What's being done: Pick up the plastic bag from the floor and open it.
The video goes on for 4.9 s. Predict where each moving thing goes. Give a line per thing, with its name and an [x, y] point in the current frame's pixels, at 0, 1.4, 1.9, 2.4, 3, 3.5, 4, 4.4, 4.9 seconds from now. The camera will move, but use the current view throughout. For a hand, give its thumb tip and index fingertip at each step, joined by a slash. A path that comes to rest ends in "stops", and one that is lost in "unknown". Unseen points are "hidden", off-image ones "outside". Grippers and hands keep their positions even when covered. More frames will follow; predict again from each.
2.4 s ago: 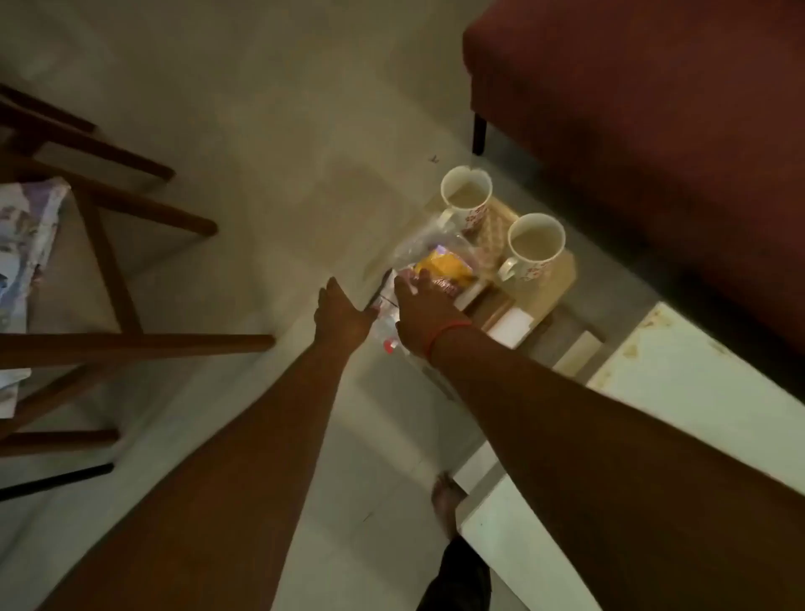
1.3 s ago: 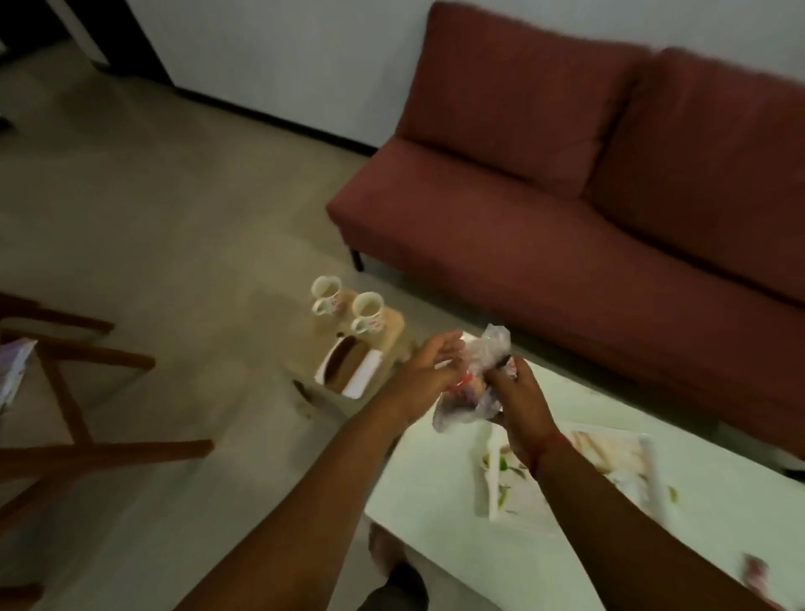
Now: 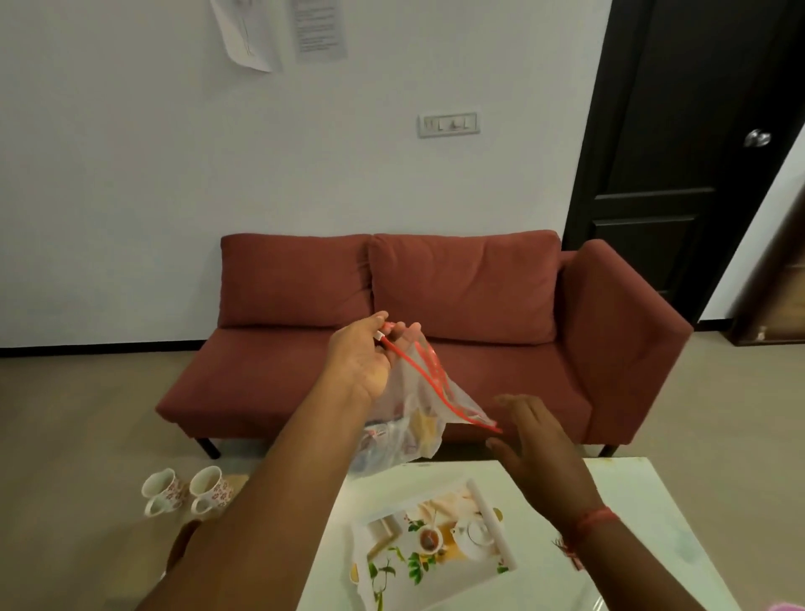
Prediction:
clear plastic bag with red zipper: [409, 406] [410, 378] [411, 402] [368, 349] [400, 381] [431, 408] [428, 405] [436, 422] [435, 393]
dark salted peanuts packet: [377, 443] [366, 428] [387, 430] [329, 393] [363, 402] hidden hidden hidden hidden
yellow and red snack packet: [424, 428] [412, 429] [438, 449] [376, 400] [407, 429] hidden hidden hidden hidden
left hand: [392, 322]/[395, 316] [383, 303]/[389, 313] [378, 294]/[384, 300] [301, 267]/[306, 269] [361, 266]/[366, 267] [418, 323]/[414, 338] [407, 330]/[419, 348] [424, 351]/[428, 349] [427, 342]/[432, 342]
right hand: [488, 441]/[492, 403] [461, 309]/[461, 304] [406, 299]/[398, 301] [466, 341]/[467, 339] [422, 329]/[427, 343] [426, 335]/[411, 348] [440, 347]/[426, 359] [421, 347]/[419, 361] [439, 338]/[439, 352]

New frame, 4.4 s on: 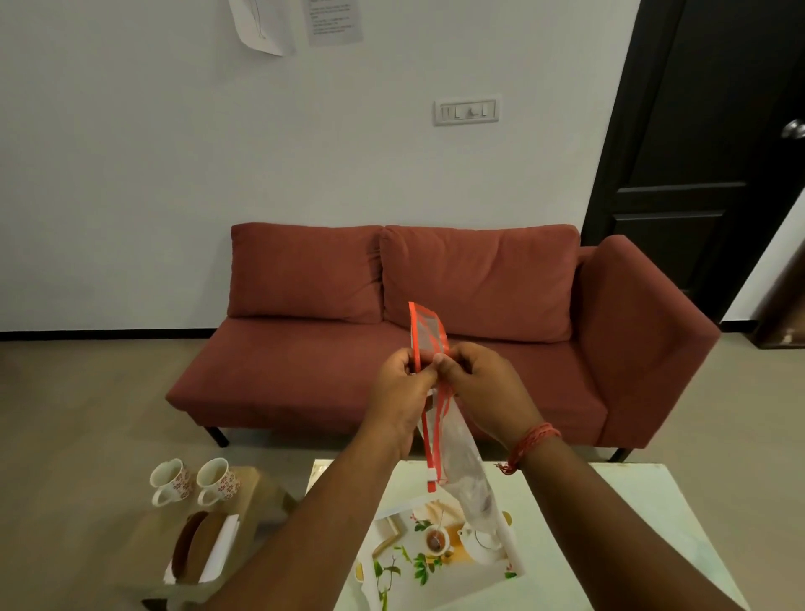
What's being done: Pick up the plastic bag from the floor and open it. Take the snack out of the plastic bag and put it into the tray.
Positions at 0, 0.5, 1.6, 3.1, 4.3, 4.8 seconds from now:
clear plastic bag with red zipper: [450, 435] [450, 404] [444, 420] [439, 489] [421, 450] [364, 467]
left hand: [439, 357]/[443, 356] [443, 348]/[448, 348] [435, 334]/[434, 338] [420, 431]/[436, 412] [380, 431]/[403, 418] [343, 434]/[362, 417]
right hand: [436, 354]/[434, 368] [456, 344]/[455, 360] [438, 339]/[431, 356] [442, 439]/[423, 441] unknown

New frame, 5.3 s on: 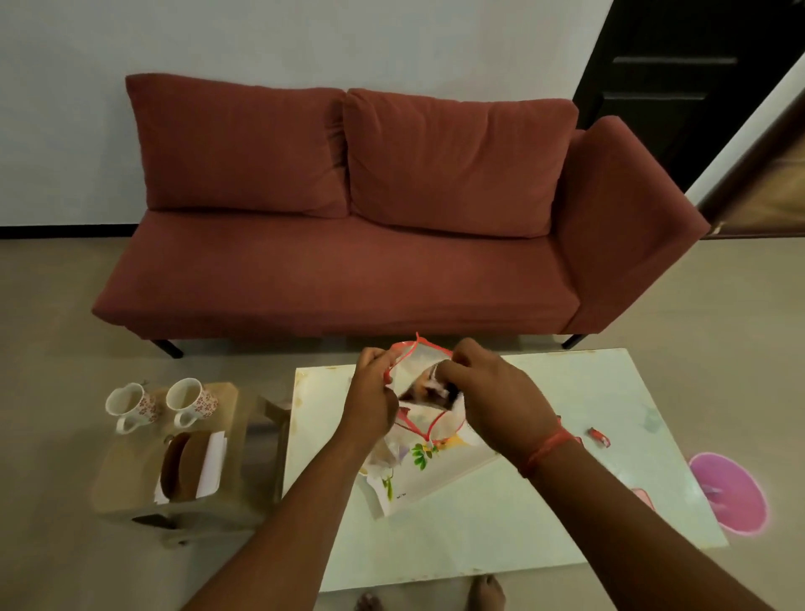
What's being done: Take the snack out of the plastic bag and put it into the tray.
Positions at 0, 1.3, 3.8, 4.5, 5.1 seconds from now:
clear plastic bag with red zipper: [420, 397] [446, 434] [454, 461] [494, 436] [477, 398]
dark salted peanuts packet: [430, 388] [490, 425] [502, 431] stops
yellow and red snack packet: hidden [437, 446] hidden [512, 366] [532, 360]
left hand: [384, 392]/[402, 350] [411, 440]/[409, 408] [423, 424]/[427, 374] [452, 388]/[441, 346] [451, 387]/[436, 368]
right hand: [466, 392]/[445, 380] [508, 426]/[507, 418] [427, 435]/[423, 426] [541, 363]/[555, 334] [552, 353]/[549, 341]

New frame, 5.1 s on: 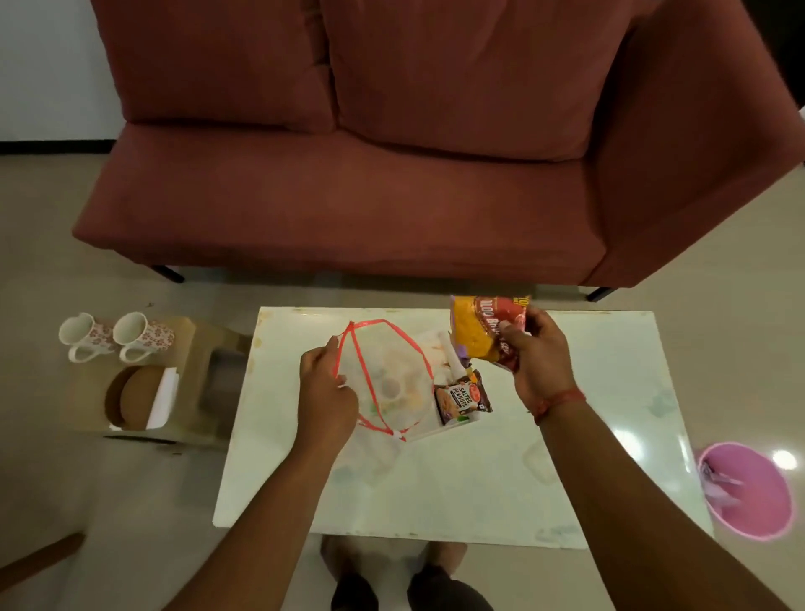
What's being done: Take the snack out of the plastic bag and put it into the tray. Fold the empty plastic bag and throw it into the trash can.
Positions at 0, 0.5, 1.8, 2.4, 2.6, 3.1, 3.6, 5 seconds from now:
clear plastic bag with red zipper: [385, 378] [381, 403] [281, 363] [195, 369] [227, 366] [338, 345] [355, 325] [281, 213]
yellow and red snack packet: [488, 330] [449, 352] hidden hidden [444, 358] stops
left hand: [349, 363]/[339, 337] [343, 402]/[335, 362] [59, 226]/[171, 223] [115, 325]/[139, 289] [117, 308]/[91, 263] [212, 292]/[188, 217] [170, 210]/[180, 201] [156, 106]/[239, 125]
right hand: [502, 327]/[505, 310] [459, 350]/[466, 341] [332, 322]/[326, 313] [215, 340]/[270, 266] [288, 359]/[322, 299] [506, 300]/[652, 130] [517, 290]/[514, 217] [352, 86]/[357, 48]

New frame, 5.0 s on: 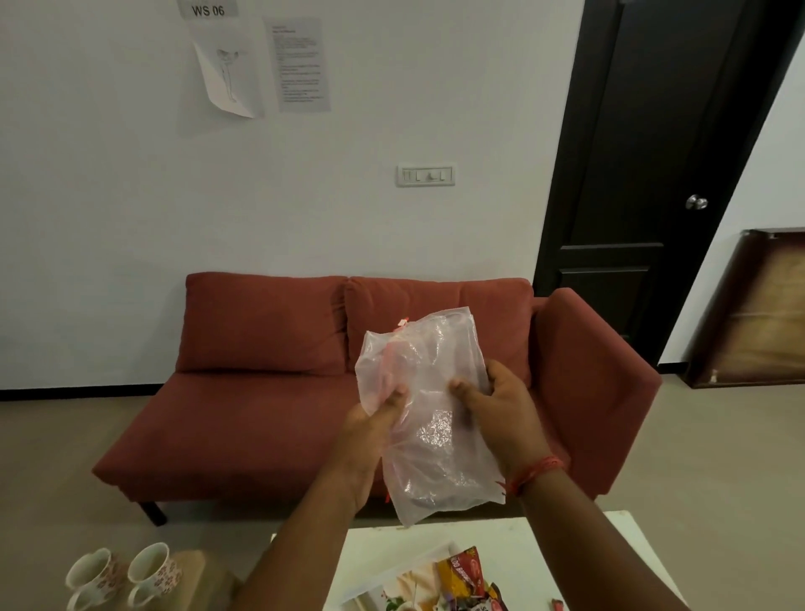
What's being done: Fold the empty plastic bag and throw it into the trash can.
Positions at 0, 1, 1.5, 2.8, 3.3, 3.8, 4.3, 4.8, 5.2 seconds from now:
clear plastic bag with red zipper: [431, 413] [430, 398] [426, 412] [516, 455] [658, 538] outside outside outside outside
left hand: [408, 384]/[412, 386] [416, 392]/[413, 360] [398, 394]/[404, 378] [505, 452]/[490, 428] [628, 504]/[617, 505] outside/[795, 598] outside outside outside
right hand: [454, 376]/[456, 368] [455, 390]/[460, 346] [461, 391]/[456, 384] [576, 466]/[582, 429] [727, 564]/[763, 535] outside outside outside outside

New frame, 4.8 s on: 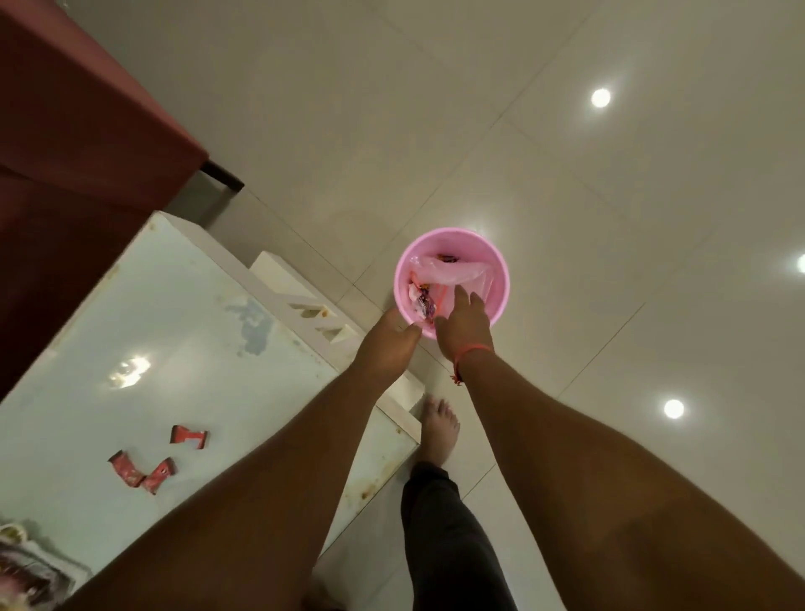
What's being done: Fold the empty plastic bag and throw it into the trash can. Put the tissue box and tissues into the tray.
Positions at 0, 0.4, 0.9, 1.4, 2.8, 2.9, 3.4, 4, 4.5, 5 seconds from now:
left hand: [420, 322]/[409, 303] [197, 447]/[178, 403] outside outside outside outside outside outside outside outside
right hand: [439, 318]/[454, 286] [232, 429]/[268, 361] outside outside outside outside outside outside outside outside

